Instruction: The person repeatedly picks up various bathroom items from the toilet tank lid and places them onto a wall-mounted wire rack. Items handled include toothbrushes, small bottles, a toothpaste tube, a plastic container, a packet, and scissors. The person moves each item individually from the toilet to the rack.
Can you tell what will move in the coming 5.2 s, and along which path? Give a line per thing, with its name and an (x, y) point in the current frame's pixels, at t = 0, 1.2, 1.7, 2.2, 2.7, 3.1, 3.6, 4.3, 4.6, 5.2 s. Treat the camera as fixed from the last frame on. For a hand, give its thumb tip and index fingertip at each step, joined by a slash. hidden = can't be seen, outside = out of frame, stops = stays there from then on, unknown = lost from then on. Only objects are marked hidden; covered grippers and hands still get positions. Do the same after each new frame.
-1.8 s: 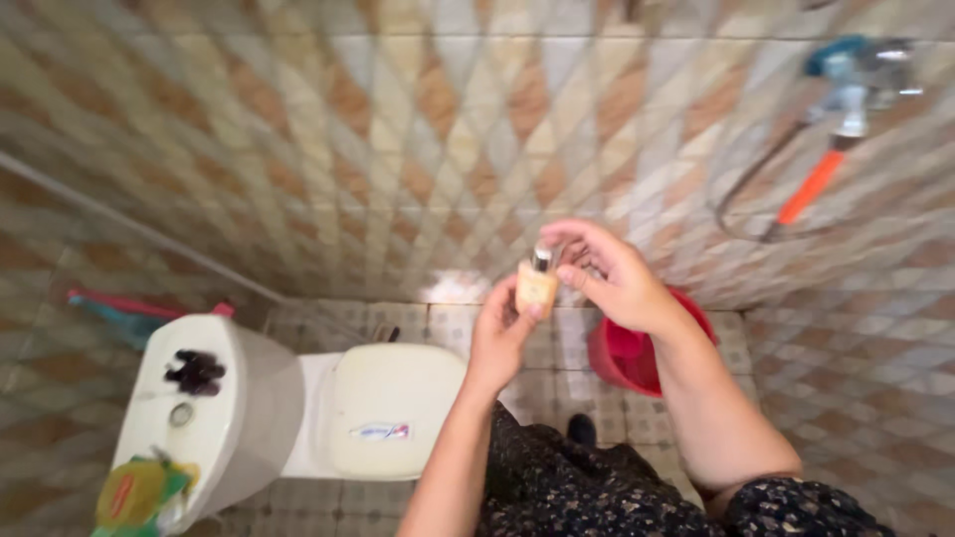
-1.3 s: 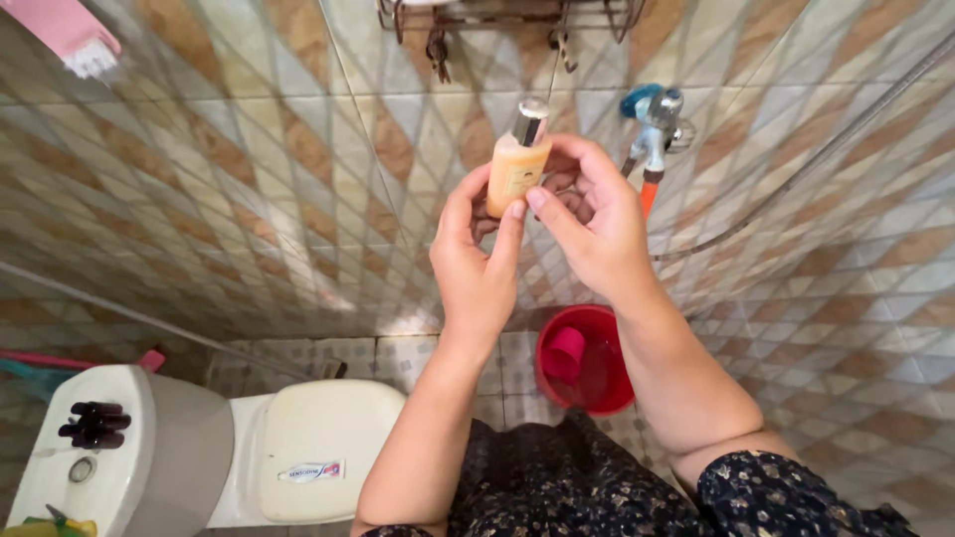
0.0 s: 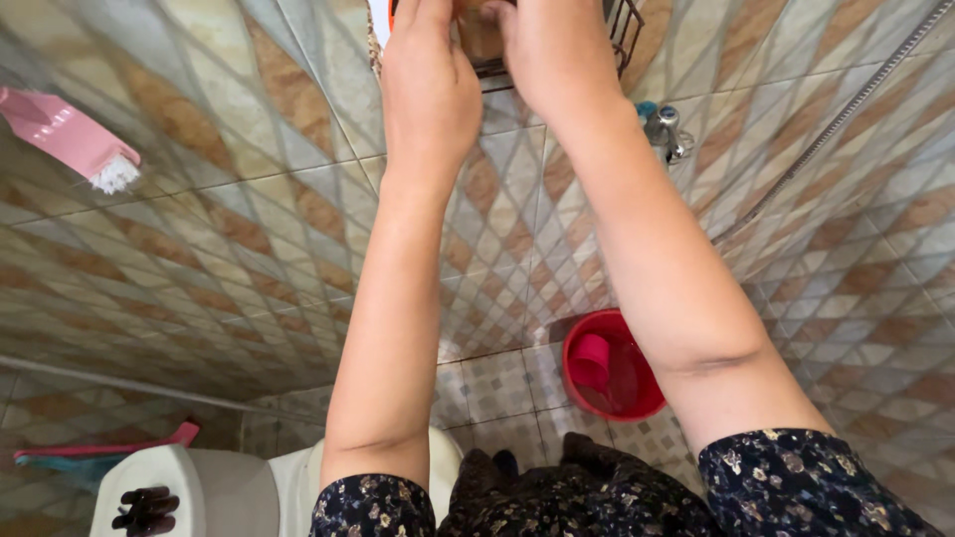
small dark brown bottle with black cap: (154, 507) (154, 507) (154, 507) (154, 507) (154, 507) (154, 507) (154, 507) (179, 533) outside (398, 393)
left hand: (440, 38)/outside (439, 120)/(446, 91) (479, 434)/(461, 413) (444, 535)/(428, 524) outside outside outside outside outside (404, 424)/(372, 407)

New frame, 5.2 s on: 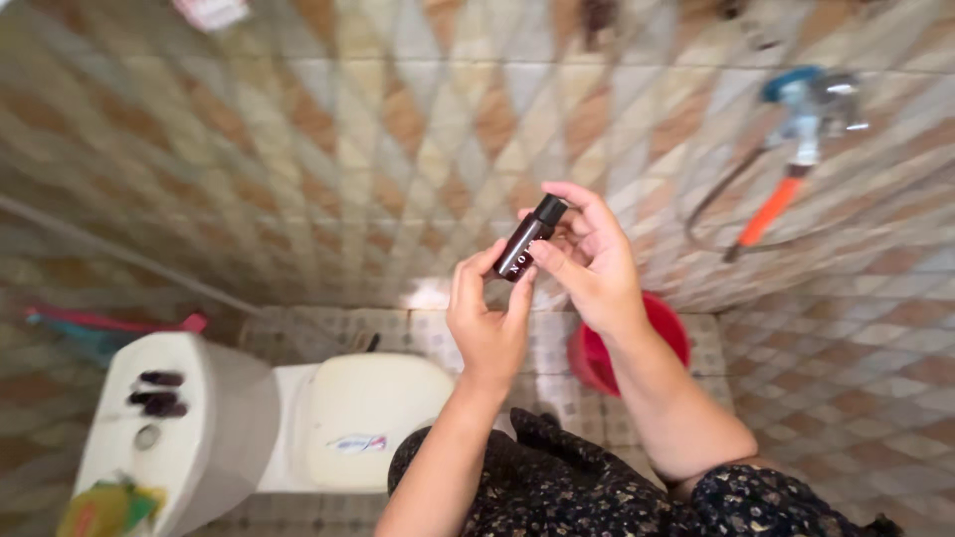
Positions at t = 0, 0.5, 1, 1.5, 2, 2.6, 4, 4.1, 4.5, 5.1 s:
small dark brown bottle with black cap: (528, 240) (803, 5) outside outside outside stops
small dark red bottle with black cap: (164, 409) (164, 409) (164, 409) (164, 409) (164, 409) (164, 409) (224, 427) (225, 427) (238, 424) (427, 290)
left hand: (531, 273)/(503, 247) (643, 158)/(625, 107) (619, 82)/outside (632, 77)/outside (621, 102)/(586, 15) (519, 329)/(501, 303) (278, 470)/(259, 463) (277, 473)/(261, 465) (269, 445)/(246, 425) (435, 322)/(422, 289)
right hand: (538, 246)/(549, 190) (748, 52)/outside outside outside unknown

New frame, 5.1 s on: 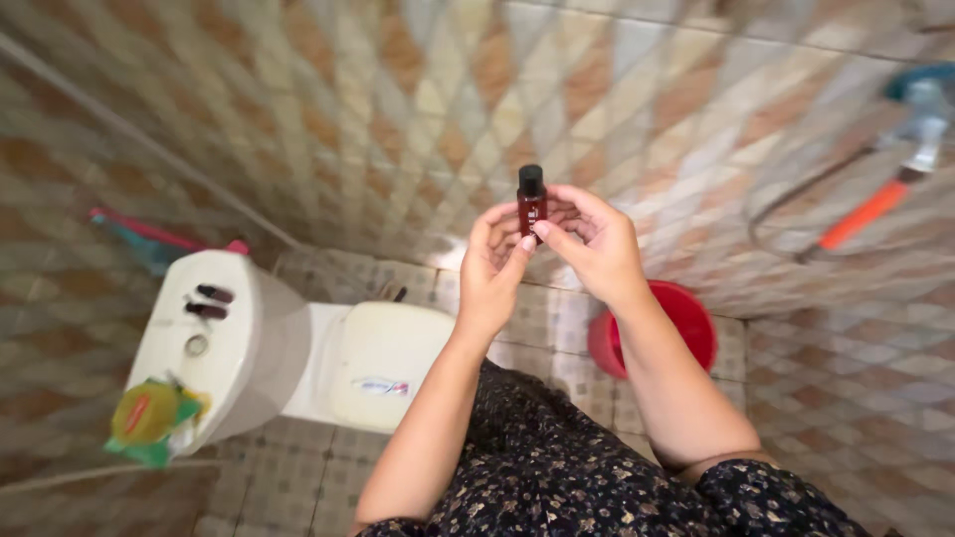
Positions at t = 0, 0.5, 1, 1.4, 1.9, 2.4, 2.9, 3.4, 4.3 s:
small dark red bottle with black cap: (531, 206) outside outside outside outside outside hidden hidden hidden
small amber bottle with black cap: (215, 292) (215, 292) (215, 292) (215, 292) (215, 292) (215, 292) (215, 292) (215, 292) (263, 313)
left hand: (530, 241)/(521, 207) (733, 114)/(730, 61) (745, 1)/outside (732, 16)/outside (734, 1)/outside (744, 9)/outside (526, 230)/(540, 220) (378, 354)/(382, 341) (333, 391)/(337, 376)
right hand: (538, 227)/(539, 189) (767, 91)/(782, 35) outside outside outside outside (531, 261)/(523, 245) (385, 346)/(378, 339) (298, 303)/(279, 293)

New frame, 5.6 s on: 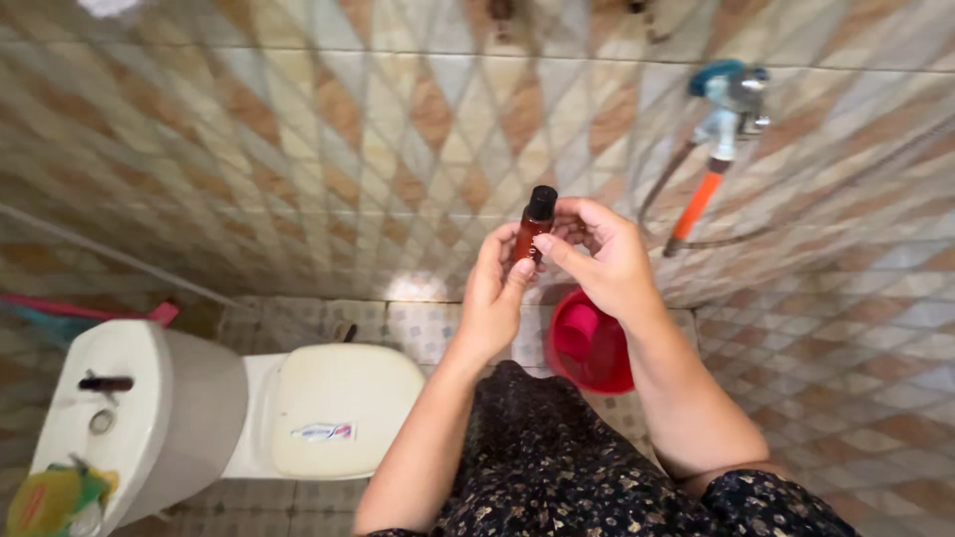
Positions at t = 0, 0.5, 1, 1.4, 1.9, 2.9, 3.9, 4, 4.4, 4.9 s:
small amber bottle with black cap: (533, 228) (586, 77) outside outside outside hidden hidden hidden hidden hidden
small brown bottle with black cap: (106, 383) (106, 383) (106, 383) (106, 383) (106, 383) (106, 383) (150, 411) (151, 421) (226, 405) (426, 291)
left hand: (532, 259)/(527, 226) (568, 149)/(562, 91) (504, 56)/outside (508, 50)/outside (519, 81)/(533, 8) (303, 418)/(305, 403) (256, 452)/(260, 433) (257, 449)/(260, 427) (282, 395)/(305, 374) (444, 302)/(457, 282)
right hand: (543, 243)/(544, 213) (594, 99)/(603, 39) outside outside outside (275, 418)/(271, 411) (211, 383)/(193, 373) (224, 386)/(205, 376) (294, 367)/(264, 362) (462, 286)/(456, 248)

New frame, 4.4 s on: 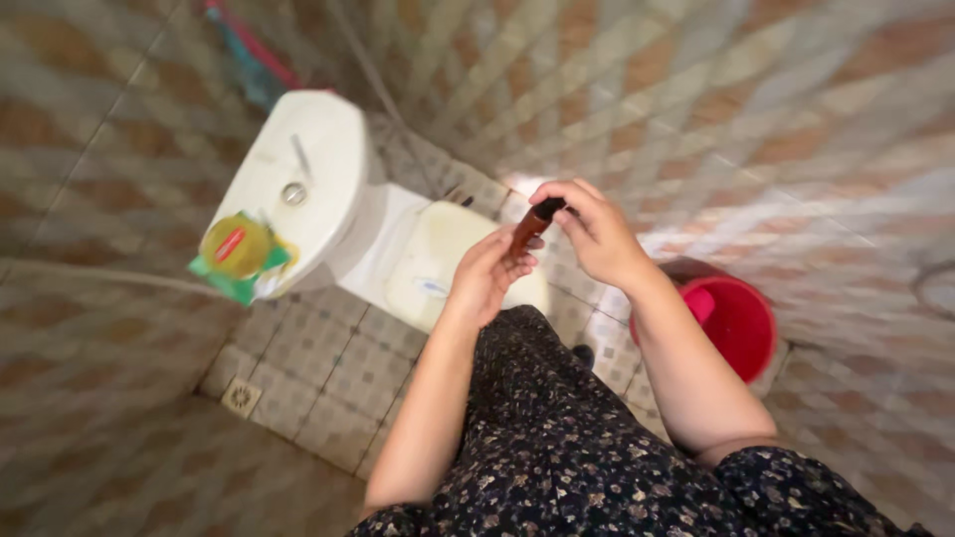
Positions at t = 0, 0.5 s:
small brown bottle with black cap: (533, 225) (936, 211)
left hand: (503, 236)/(527, 226) (778, 226)/(790, 209)
right hand: (561, 216)/(540, 195) (838, 220)/(851, 171)

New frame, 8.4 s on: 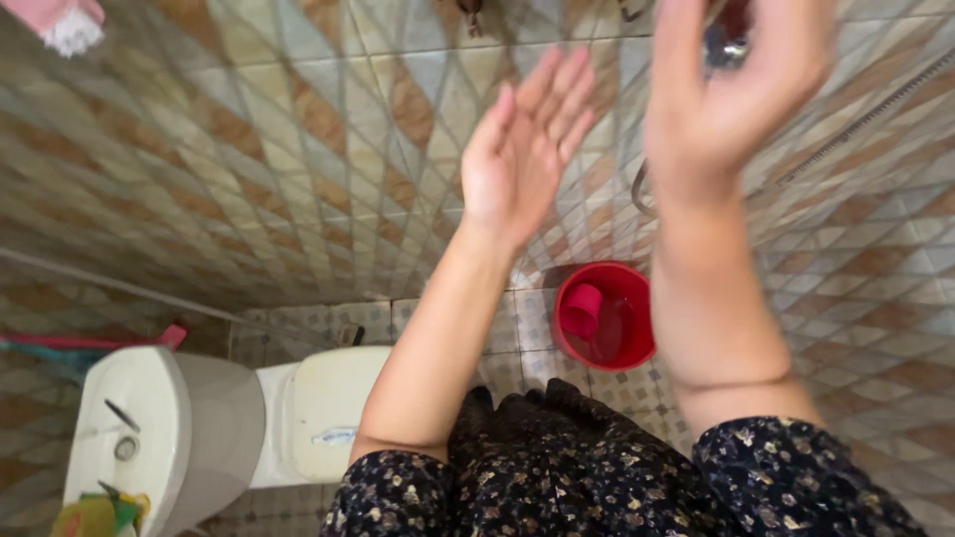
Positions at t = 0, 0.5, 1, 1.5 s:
left hand: (503, 92)/(559, 55) (439, 337)/(468, 324) (358, 448)/(378, 420) outside/(257, 524)

